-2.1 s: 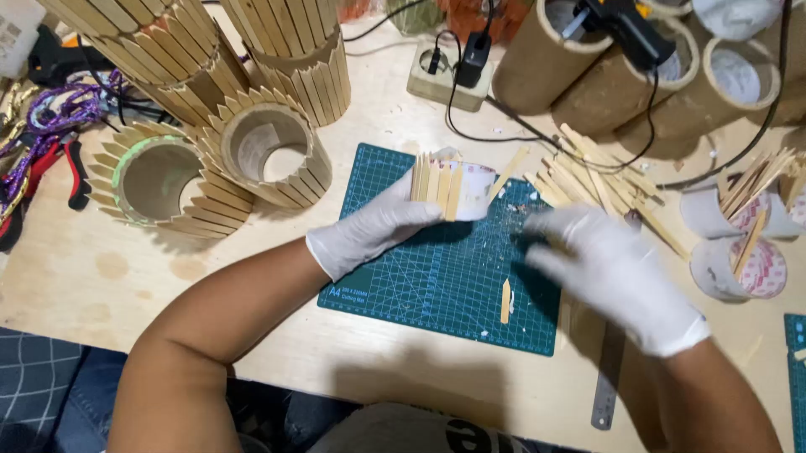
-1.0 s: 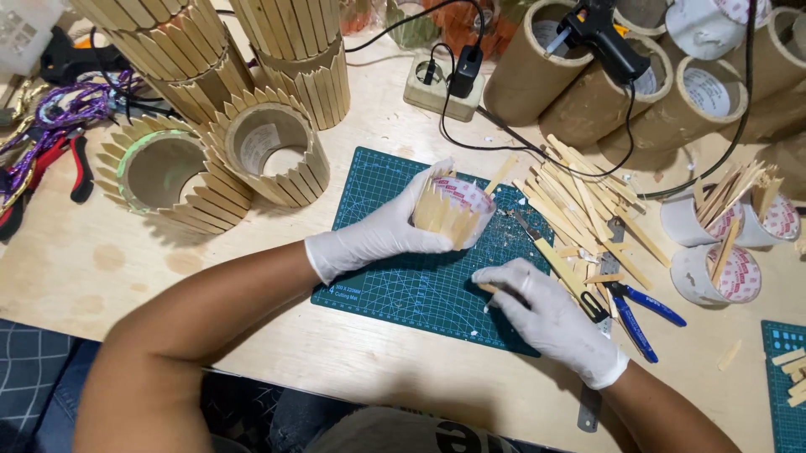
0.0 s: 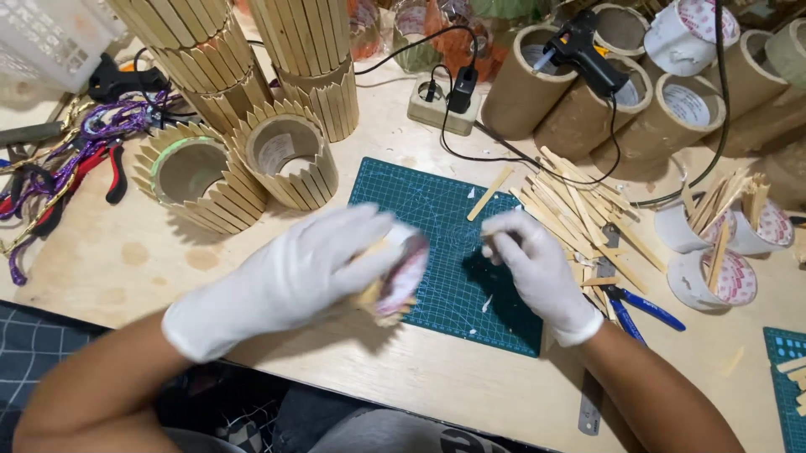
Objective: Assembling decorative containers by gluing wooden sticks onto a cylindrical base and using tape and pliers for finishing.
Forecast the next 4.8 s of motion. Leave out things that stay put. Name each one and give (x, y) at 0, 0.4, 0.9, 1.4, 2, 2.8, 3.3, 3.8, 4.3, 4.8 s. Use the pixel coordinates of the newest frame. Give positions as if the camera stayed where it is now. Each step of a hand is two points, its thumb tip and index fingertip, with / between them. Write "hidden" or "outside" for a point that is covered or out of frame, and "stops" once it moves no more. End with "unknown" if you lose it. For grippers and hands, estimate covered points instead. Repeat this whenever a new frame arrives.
white tape core partly covered with wooden sticks: (395, 277) (447, 141) (455, 166) (454, 201) (451, 205) stops
short pointed wooden stick: (491, 245) (512, 225) (519, 215) (525, 207) (504, 196) (513, 201) (516, 199) (508, 208) (492, 210) (495, 215)
left hand: (380, 248)/(411, 244) (450, 215)/(424, 43) (451, 197)/(457, 131) (451, 221)/(455, 166) (451, 224)/(469, 173) (445, 230)/(456, 176) (443, 231)/(459, 178) (443, 230)/(460, 177) stops
right hand: (493, 234)/(480, 231) (514, 229)/(500, 230) (658, 157)/(621, 149) (527, 223)/(510, 183) (500, 204)/(510, 162) (507, 206)/(514, 173) (513, 200)/(513, 174) (507, 203)/(508, 180) (508, 196)/(504, 195) (512, 203)/(514, 195)

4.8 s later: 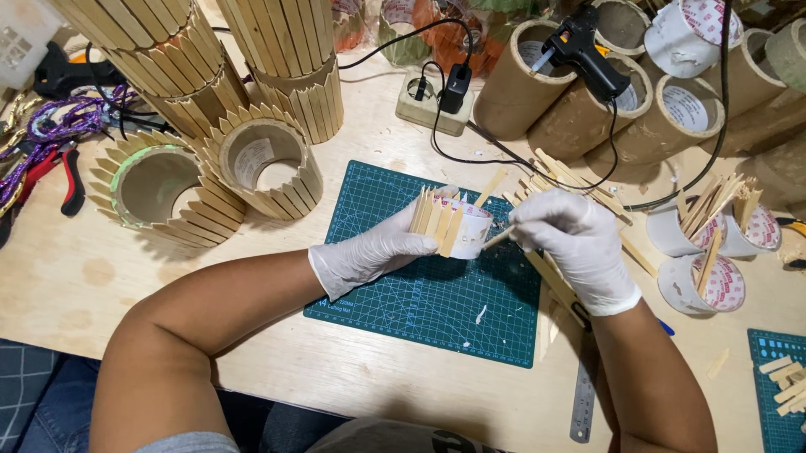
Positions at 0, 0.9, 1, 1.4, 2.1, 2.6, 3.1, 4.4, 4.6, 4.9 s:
short pointed wooden stick: (499, 237) (505, 271) (503, 272) (481, 272) (480, 258) (475, 243) (468, 230) stops
right hand: (515, 222)/(518, 214) (514, 258)/(515, 244) (517, 261)/(516, 253) (537, 287)/(504, 288) (498, 250)/(501, 250) (474, 227)/(478, 211) (460, 257)/(485, 192) (451, 255)/(477, 197) stops

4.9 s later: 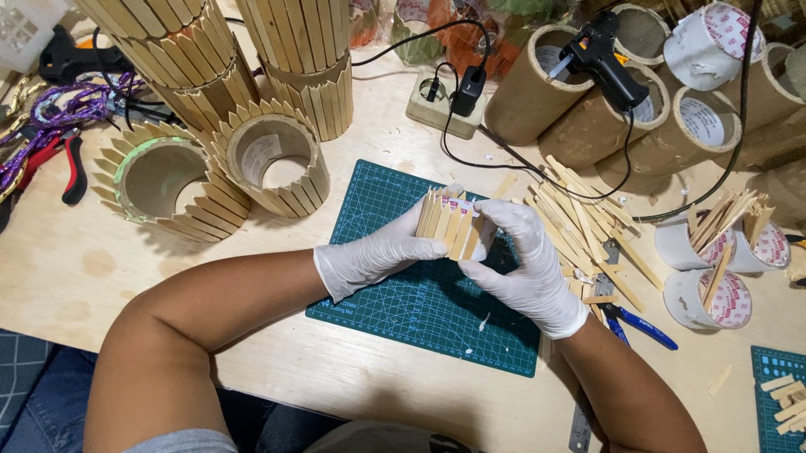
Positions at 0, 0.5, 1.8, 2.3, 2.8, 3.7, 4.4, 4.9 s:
white tape core partly covered with wooden sticks: (453, 226) (453, 226) (454, 228) (455, 228) (454, 227) (454, 227) (455, 204) (410, 313)
short pointed wooden stick: (471, 239) (472, 237) (472, 238) (472, 238) (471, 237) (469, 237) (443, 191) (384, 317)
left hand: (451, 254)/(459, 188) (452, 254)/(459, 189) (449, 258)/(457, 190) (452, 257)/(459, 190) (452, 258)/(458, 190) (448, 258)/(455, 189) (435, 204)/(444, 182) (369, 367)/(408, 287)
right hand: (456, 261)/(483, 207) (455, 259)/(484, 203) (452, 265)/(479, 203) (453, 266)/(480, 203) (453, 265)/(479, 202) (461, 260)/(504, 196) (548, 258)/(536, 239) outside

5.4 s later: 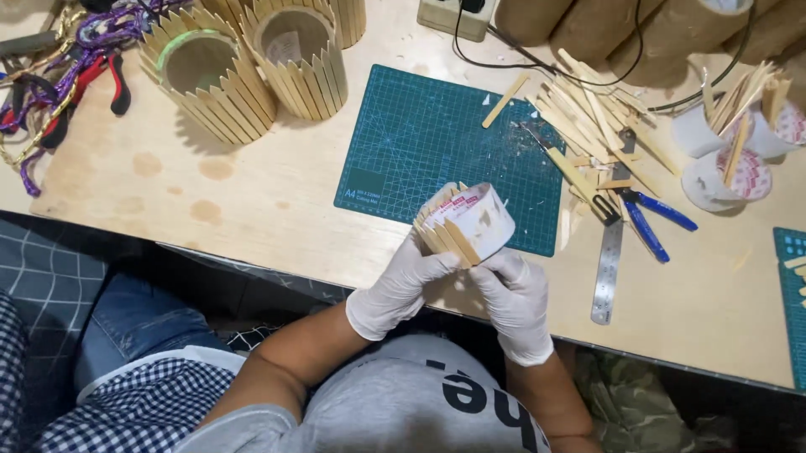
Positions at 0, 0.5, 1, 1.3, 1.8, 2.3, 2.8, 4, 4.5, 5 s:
white tape core partly covered with wooden sticks: (465, 225) (445, 232) (463, 241) (409, 184) (443, 217) (422, 186) (440, 173) (442, 178) (432, 170) (434, 164)
short pointed wooden stick: (462, 243) (443, 260) (455, 278) (404, 218) (437, 173) (443, 231) (461, 224) (464, 225) (454, 216) (396, 154)
left hand: (458, 259)/(454, 189) (433, 277)/(433, 185) (447, 295)/(439, 160) (402, 235)/(367, 127) (457, 255)/(388, 168) (437, 248)/(364, 126) (457, 242)/(381, 110) (458, 238)/(388, 116) (451, 229)/(377, 112) (386, 172)/(447, 159)
right hand: (470, 268)/(468, 267) (678, 275)/(737, 263) (492, 264)/(477, 255) (601, 227)/(576, 236) (572, 210)/(556, 202) (592, 188)/(576, 173) (504, 217)/(473, 176) (485, 215)/(486, 220) (640, 152)/(641, 152) (613, 135)/(609, 126)

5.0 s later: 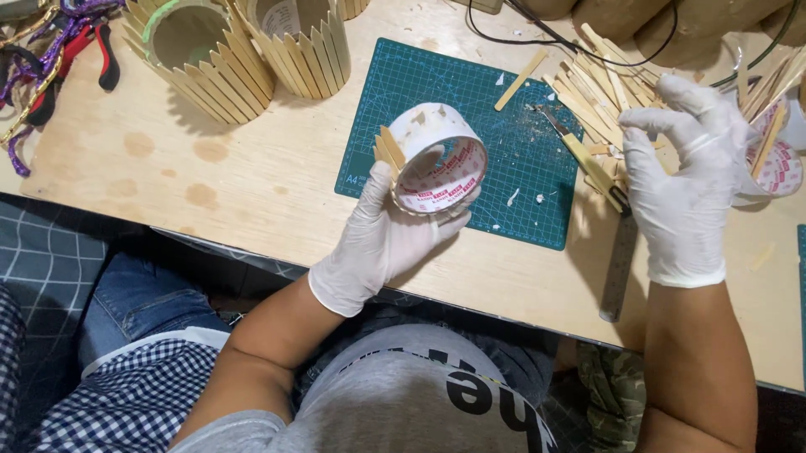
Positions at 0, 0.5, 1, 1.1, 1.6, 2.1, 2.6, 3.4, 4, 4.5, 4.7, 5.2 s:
white tape core partly covered with wooden sticks: (433, 159) (452, 170) (459, 171) (456, 169) (441, 162) (443, 177) (453, 199) (455, 201) (453, 205) (455, 206) (447, 200) (451, 197)
short pointed wooden stick: (392, 147) (410, 155) (418, 157) (416, 155) (398, 150) (446, 219) (444, 250) (445, 236) (446, 241) (445, 240) (437, 233) (448, 232)
left hand: (380, 168)/(447, 152) (393, 175)/(467, 157) (405, 175)/(475, 160) (402, 176)/(473, 158) (381, 169)/(455, 158) (444, 235)/(390, 120) (388, 141)/(501, 189) (447, 250)/(422, 132) (446, 257)/(428, 134) (450, 256)/(429, 136) (441, 249)/(423, 133) (447, 245)/(423, 131)
right hand: (631, 131)/(628, 121) (492, 224)/(487, 180) (468, 224)/(467, 211) (478, 222)/(480, 213) (628, 125)/(623, 122) (563, 193)/(565, 173) (511, 206)/(517, 190) (555, 157)/(539, 172) (509, 223)/(511, 209) (533, 184)/(531, 200) (561, 165)/(539, 159) (494, 233)/(492, 219)

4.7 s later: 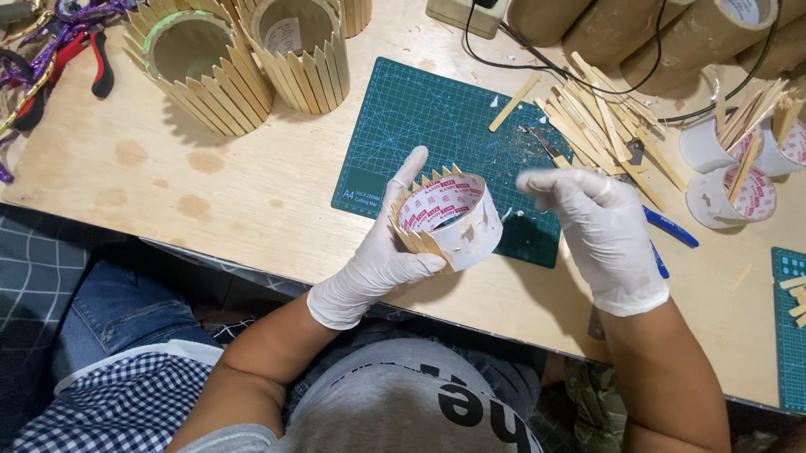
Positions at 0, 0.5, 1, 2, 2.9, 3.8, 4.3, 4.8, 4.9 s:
white tape core partly covered with wooden sticks: (447, 219) (451, 215) (448, 211) (445, 210) (451, 226) (454, 239) stops
short pointed wooden stick: (437, 250) (447, 250) (456, 249) (452, 252) (441, 253) (447, 264) (430, 261) (441, 268) (443, 269)
left hand: (442, 268)/(424, 152) (448, 263)/(423, 150) (462, 262)/(408, 147) (460, 268)/(398, 150) (436, 270)/(434, 161) (449, 277)/(436, 168) (429, 275)/(447, 173) (439, 287)/(440, 167) (440, 284)/(436, 164)
right hand: (557, 188)/(535, 181) (493, 252)/(492, 239) (483, 237)/(487, 237) (478, 243)/(488, 239) (510, 230)/(509, 219) (503, 232)/(511, 254) (516, 235)/(515, 226) (501, 246)/(504, 243) (504, 243)/(507, 243)

